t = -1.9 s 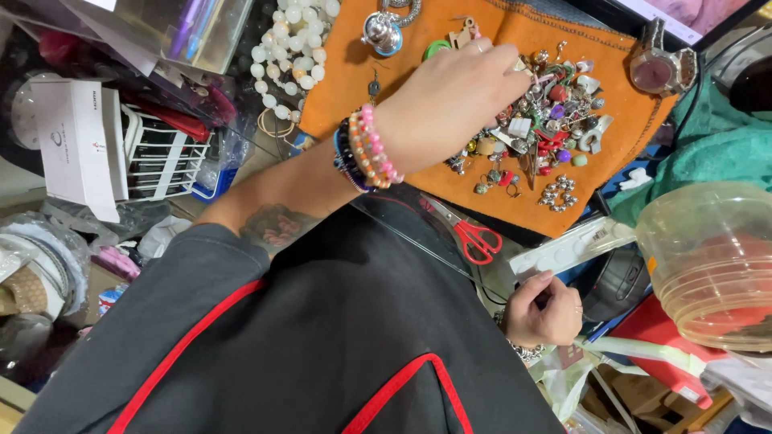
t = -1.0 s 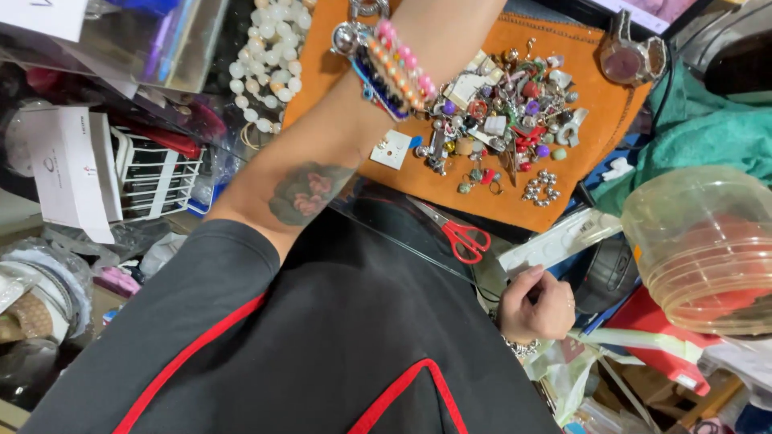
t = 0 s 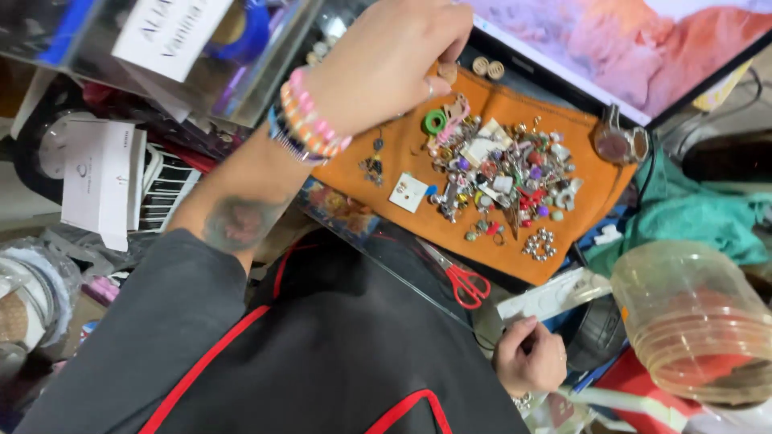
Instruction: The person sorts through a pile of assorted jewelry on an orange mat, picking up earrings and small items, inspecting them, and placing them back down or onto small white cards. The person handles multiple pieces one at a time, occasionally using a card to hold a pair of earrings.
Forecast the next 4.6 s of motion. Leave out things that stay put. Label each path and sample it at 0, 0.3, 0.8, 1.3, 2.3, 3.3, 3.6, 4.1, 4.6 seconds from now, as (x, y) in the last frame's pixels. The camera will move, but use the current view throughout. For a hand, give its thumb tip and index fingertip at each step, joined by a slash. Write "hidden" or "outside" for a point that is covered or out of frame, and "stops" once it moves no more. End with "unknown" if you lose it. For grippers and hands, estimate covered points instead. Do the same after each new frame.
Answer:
pale grey earring card with logo: hidden hidden hidden hidden (493, 145) (473, 127) (464, 124) (474, 130) (472, 125)
round tan button earring: (448, 72) (462, 49) (462, 49) (462, 49) hidden hidden hidden hidden hidden
left hand: (449, 79)/(440, 71) (443, 39)/(460, 43) (481, 141)/(483, 128) (483, 175)/(488, 178) (482, 143)/(478, 145) (468, 118)/(487, 108) (469, 109)/(487, 104) (473, 128)/(495, 110) (461, 116)/(468, 105)

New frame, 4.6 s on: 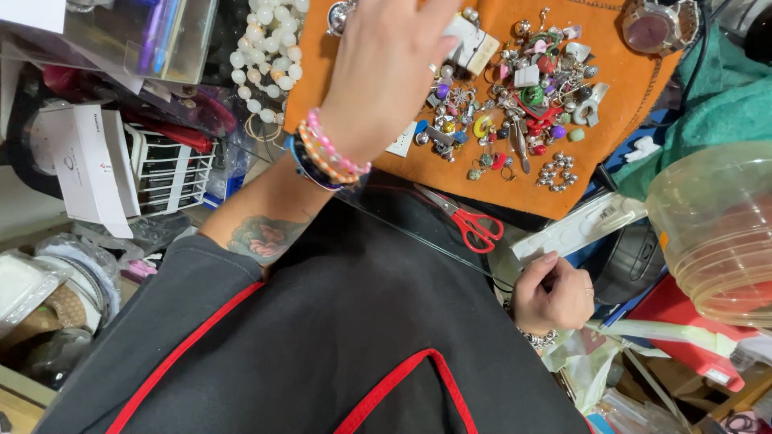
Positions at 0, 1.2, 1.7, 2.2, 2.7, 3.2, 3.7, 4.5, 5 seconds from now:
small white square earring card: (404, 140) (404, 140) (404, 140) (404, 140) (404, 140) (405, 136) (408, 122) (423, 259) (415, 281)
pale grey earring card with logo: (462, 39) (440, 54) stops
small gold earring: hidden hidden hidden (367, 205) (411, 221) (440, 231) (480, 251) (476, 279) (466, 320)
left hand: (445, 28)/(451, 11) (505, 97)/(516, 99) (479, 123)/(487, 121) (365, 209)/(395, 170) (400, 248)/(413, 231) (391, 163)/(395, 138) (403, 135)/(412, 121) (413, 241)/(444, 232) (405, 296)/(437, 261)
right hand: (559, 256)/(550, 265) (561, 255)/(551, 263) (561, 252)/(553, 260) (554, 251)/(555, 253) (390, 251)/(403, 241) (452, 229)/(453, 224) (499, 249)/(490, 242) (498, 275)/(476, 263) (488, 351)/(466, 302)

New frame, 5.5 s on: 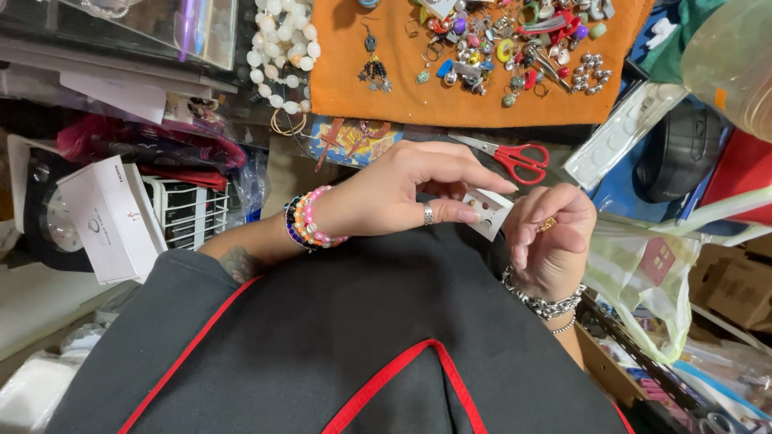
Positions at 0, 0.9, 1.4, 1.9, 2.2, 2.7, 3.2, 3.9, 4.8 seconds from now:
small white square earring card: (487, 212) (480, 223) (479, 218) (429, 142) (428, 152) stops
small gold earring: (546, 224) (526, 261) (529, 265) (494, 190) (484, 181) (470, 166) (457, 154) stops
tiny card with yellow earring: hidden hidden hidden hidden hidden hidden (461, 64) (461, 64) (513, 75)
left hand: (482, 217)/(510, 185) (477, 225)/(500, 202) (478, 217)/(494, 202) (418, 136)/(426, 136) (419, 152)/(425, 152) (456, 96)/(456, 84) (423, 68)/(422, 68) (420, 56)/(416, 54) (425, 73)/(421, 68)
right hand: (584, 241)/(534, 221) (546, 293)/(514, 258) (543, 298)/(516, 262) (471, 198)/(492, 190) (446, 178)/(467, 170) (450, 166)/(462, 150) (477, 94)/(480, 85) (464, 73)/(469, 75) (528, 69)/(519, 80)

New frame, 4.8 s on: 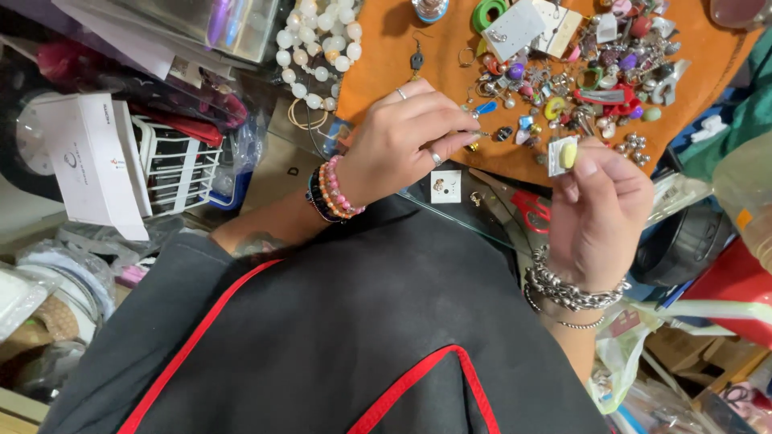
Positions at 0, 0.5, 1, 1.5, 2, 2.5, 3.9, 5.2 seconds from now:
tiny card with yellow earring: (562, 154) (609, 262) (643, 342) (627, 323) hidden hidden hidden hidden
rectangular silver clip: hidden (505, 163) (532, 201) (547, 218) (525, 208) (514, 232) (574, 170) (574, 170)
left hand: (477, 133)/(474, 129) (499, 162)/(500, 158) (523, 200)/(519, 195) (526, 216)/(527, 212) (513, 207)/(518, 203) (511, 234)/(513, 228) (460, 95)/(468, 85) (341, 195)/(332, 198)
right hand: (581, 160)/(566, 164) (618, 327)/(638, 313) (647, 351)/(645, 348) (631, 331)/(625, 327) (617, 301)/(608, 296) (511, 232)/(515, 226) (582, 177)/(601, 171) (518, 179)/(514, 178)

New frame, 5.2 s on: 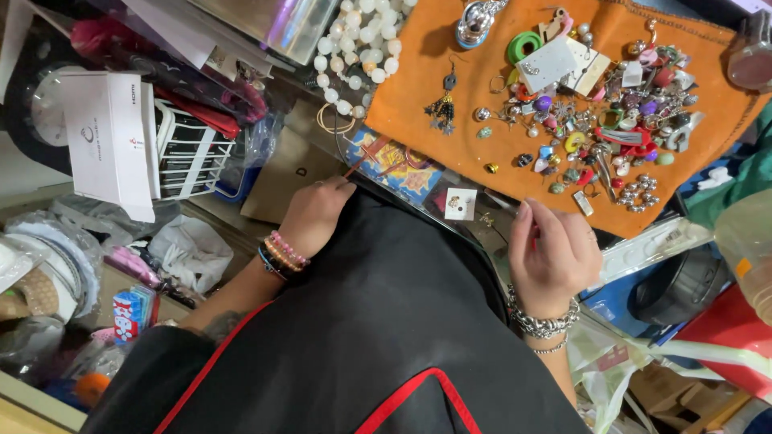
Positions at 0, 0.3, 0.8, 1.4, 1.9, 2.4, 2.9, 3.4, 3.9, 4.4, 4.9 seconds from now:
pink and silver earring: hidden hidden hidden hidden hidden hidden (567, 119) (581, 127) (575, 113) (580, 152) (574, 174)
small metal stud earring: hidden hidden hidden hidden hidden (618, 159) (614, 188) (590, 186) (591, 187) (590, 157) (578, 177)
left hand: (352, 201)/(342, 202) (365, 219)/(352, 221) (530, 125)/(534, 124) (552, 83)/(553, 96) (562, 99)/(551, 116) (550, 102)/(586, 103) (559, 123)/(552, 120) (585, 120)/(595, 120) (567, 122)/(590, 102) (578, 155)/(593, 150) (576, 178)/(597, 165)
right hand: (532, 205)/(527, 205) (542, 205)/(539, 194) (507, 212)/(518, 199) (564, 183)/(570, 181) (573, 134)/(572, 135) (627, 160)/(619, 168) (614, 183)/(613, 186) (592, 188)/(591, 192) (593, 193)/(591, 193) (577, 164)/(588, 162) (572, 186)/(587, 187)

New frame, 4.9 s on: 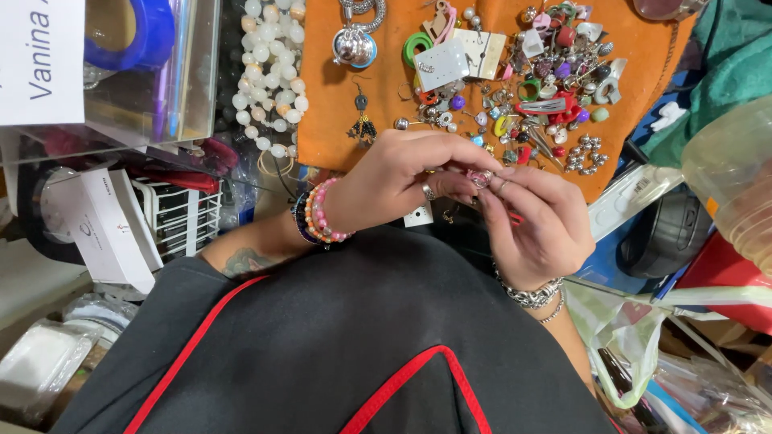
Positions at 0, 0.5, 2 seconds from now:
small metal stud earring: (489, 177) (499, 178) (475, 165)
left hand: (473, 187)/(494, 166) (448, 126)/(461, 114) (467, 166)/(481, 162)
right hand: (486, 187)/(499, 185) (492, 185)/(501, 185) (473, 165)/(483, 166)

